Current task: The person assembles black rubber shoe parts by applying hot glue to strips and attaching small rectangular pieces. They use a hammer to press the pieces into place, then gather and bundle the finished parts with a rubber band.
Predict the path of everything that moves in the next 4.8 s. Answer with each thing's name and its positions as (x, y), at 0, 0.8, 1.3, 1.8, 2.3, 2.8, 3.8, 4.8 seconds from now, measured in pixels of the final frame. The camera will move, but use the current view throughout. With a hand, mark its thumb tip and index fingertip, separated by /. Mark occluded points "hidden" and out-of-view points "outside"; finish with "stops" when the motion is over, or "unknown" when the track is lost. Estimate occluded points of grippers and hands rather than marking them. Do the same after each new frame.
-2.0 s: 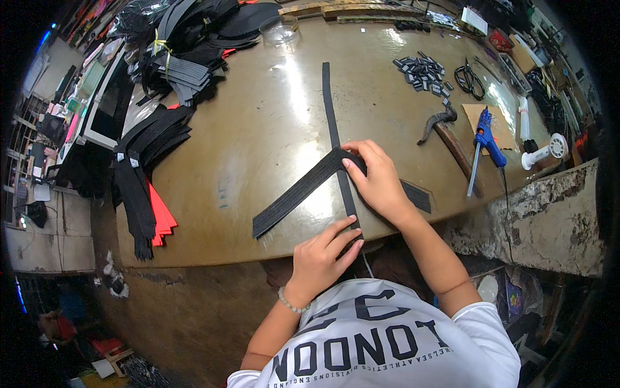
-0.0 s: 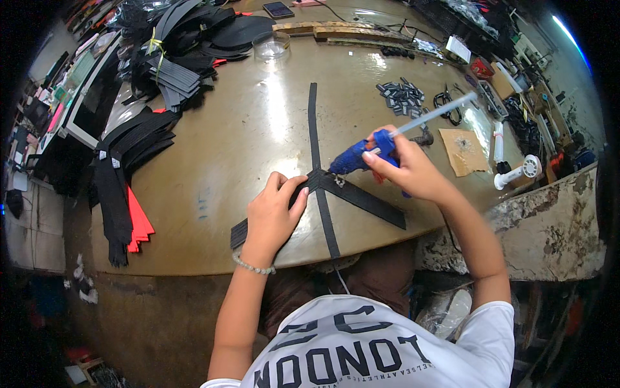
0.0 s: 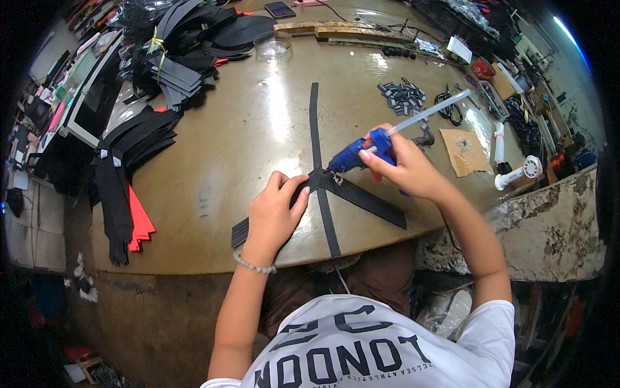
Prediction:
blue hot glue gun: (370, 151) (362, 169) (480, 138) (489, 163) stops
small black rectangular tag: hidden hidden hidden hidden hidden (382, 107) (363, 135) (316, 230)
right hand: (363, 156)/(368, 145) (356, 176)/(363, 160) (480, 137)/(483, 141) (404, 108)/(408, 114) (389, 106)/(391, 103) (389, 117)/(387, 115) (369, 141)/(361, 130) (326, 250)/(316, 233)

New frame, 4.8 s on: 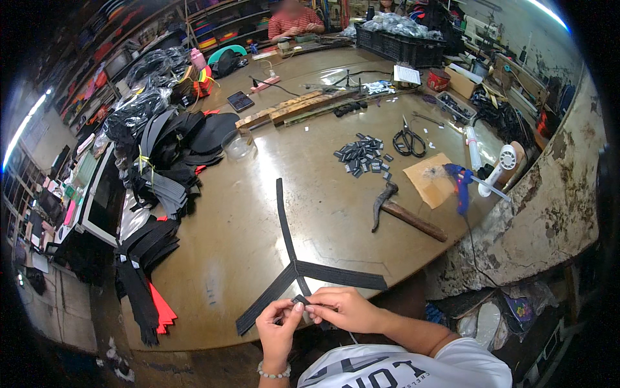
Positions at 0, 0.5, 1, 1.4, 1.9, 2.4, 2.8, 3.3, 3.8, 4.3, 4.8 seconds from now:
black Y-shaped sandal strap: (295, 269) (296, 267) (304, 279) stops
wooden-handled hammer: (403, 214) (403, 214) (403, 214) (403, 214) (403, 214) (403, 214) (403, 214) (403, 214) (403, 214) (384, 203) (336, 270)
small black rectangular tag: (301, 301) (274, 305) (291, 283) (299, 281) (300, 282) hidden hidden hidden hidden (299, 280) (299, 280)
left hand: (299, 304)/(296, 302) (270, 309)/(271, 310) (294, 285)/(289, 288) (298, 284)/(289, 281) (298, 288)/(294, 280) (301, 287)/(299, 279) (303, 286)/(299, 277) (304, 287)/(299, 270) (300, 287)/(299, 275) (291, 290)/(288, 284) (290, 291)/(286, 287)
right hand: (313, 315)/(303, 303) (333, 263)/(331, 251) (334, 291)/(328, 280) (338, 291)/(327, 282) (338, 334)/(310, 327) (306, 271)/(306, 269) (305, 269)/(306, 267) (315, 292)/(310, 283) (331, 298)/(306, 284) (394, 219)/(403, 224) (348, 290)/(364, 285)

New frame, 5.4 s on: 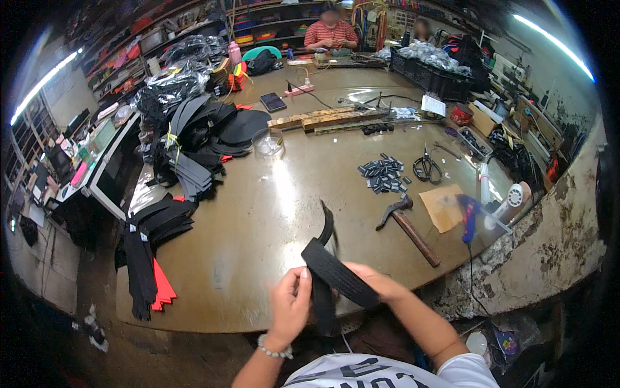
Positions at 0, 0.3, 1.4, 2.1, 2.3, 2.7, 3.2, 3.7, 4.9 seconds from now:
black Y-shaped sandal strap: (323, 262) (324, 276) (317, 279) (317, 276) (316, 274) (318, 268) stops
blue hot glue gun: (471, 210) (471, 210) (471, 210) (471, 210) (471, 210) (439, 196) (348, 238) (354, 269) (467, 209)
left hand: (307, 273)/(313, 275) (315, 285)/(311, 279) (311, 279)/(315, 268) (311, 278)/(314, 268) (309, 275)/(310, 266) (308, 280)/(308, 271) (310, 278)/(310, 271) (310, 278)/(309, 271) (327, 293)/(326, 288)
right hand: (342, 268)/(328, 264) (323, 287)/(334, 290) (326, 286)/(323, 278) (371, 321)/(369, 302) (470, 223)/(491, 218) (441, 205)/(446, 199) (345, 248)/(355, 230) (355, 282)/(356, 264) (347, 289)/(348, 286)

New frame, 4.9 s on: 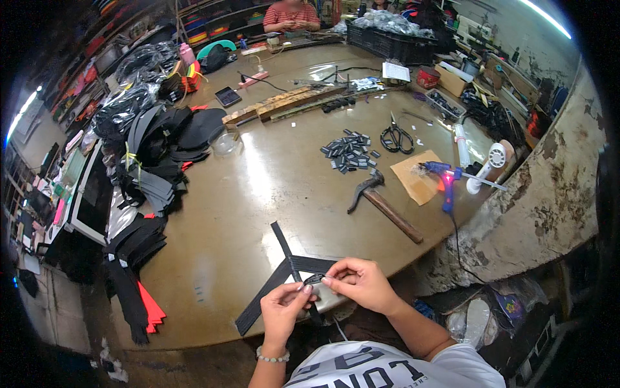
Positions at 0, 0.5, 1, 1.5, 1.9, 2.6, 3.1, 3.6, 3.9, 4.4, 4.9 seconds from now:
black Y-shaped sandal strap: (292, 264) (292, 264) (292, 264) (292, 264) (292, 264) (290, 260) (290, 258) (291, 261) (292, 261) (293, 263) (283, 282)
small white label: (314, 280) (308, 284) (315, 291) (319, 288) (312, 287) (299, 266) (297, 262) (296, 263) (297, 261) (299, 272) (299, 272)
left hand: (307, 289)/(305, 282) (305, 288)/(306, 280) (310, 294)/(316, 290) (310, 290)/(313, 289) (305, 289)/(307, 285) (295, 270)/(289, 273) (288, 262)/(275, 258) (295, 282)/(290, 274) (291, 268)/(282, 264) (296, 267)/(283, 258) (268, 280)/(265, 267)
right hand: (325, 282)/(327, 278) (316, 291)/(316, 281) (323, 295)/(315, 287) (336, 283)/(328, 267) (320, 288)/(314, 283) (305, 267)/(315, 267) (301, 264)/(313, 268) (301, 264)/(313, 266) (306, 263)/(315, 258) (294, 236)/(291, 236) (392, 207)/(400, 213)

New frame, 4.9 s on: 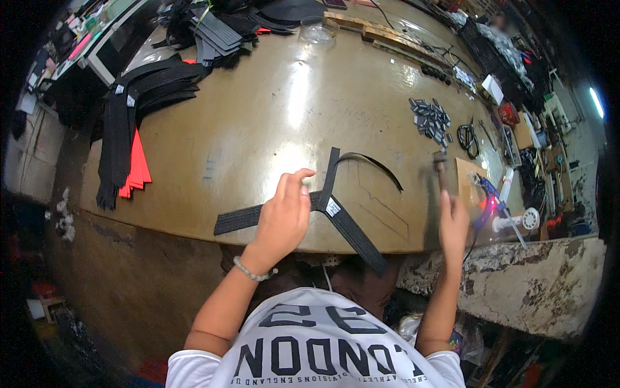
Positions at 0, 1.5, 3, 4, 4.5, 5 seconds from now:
black Y-shaped sandal strap: (325, 202) (305, 128) hidden hidden hidden hidden
wooden-handled hammer: (443, 177) (427, 176) (435, 187) stops
stack of black and red straps: (134, 110) (134, 110) (309, 123) (302, 102) stops
wooden drawer: hidden hidden hidden (204, 229) (183, 249) (181, 248)
yellow tying band: hidden hidden hidden hidden (193, 254) (216, 263)
left hand: (303, 191)/(307, 175) (286, 127)/(283, 118) (279, 155)/(292, 91) (189, 227)/(200, 212) (189, 273)/(192, 270) (213, 282)/(205, 272)
right hand: (447, 193)/(445, 202) (429, 189)/(441, 195) (309, 164)/(312, 110) outside (302, 367)/(280, 359) (285, 288)/(288, 287)

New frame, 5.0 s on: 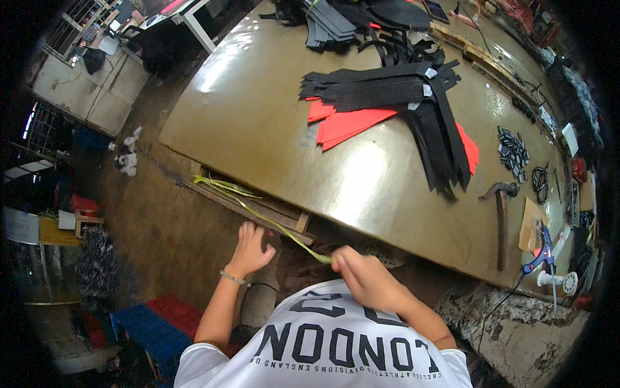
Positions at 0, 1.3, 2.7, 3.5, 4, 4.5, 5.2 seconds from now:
stack of black and red straps: (407, 97) (425, 105) (402, 93) (412, 116) (408, 117) (410, 64) (382, 33)
yellow tying band: (281, 229) (415, 148) (399, 113) (454, 114) (443, 115) (416, 88) (351, 39)
left hand: (269, 247)/(264, 235) (397, 143)/(408, 104) (381, 101)/(383, 63) (391, 121)/(419, 102) (389, 131)/(406, 118) (409, 89)/(422, 65) (399, 17)/outside
right hand: (343, 269)/(346, 270) (429, 163)/(456, 132) (401, 124)/(433, 94) (488, 123)/(489, 128) (471, 120)/(471, 121) (459, 114)/(451, 116) (391, 137)/(383, 130)

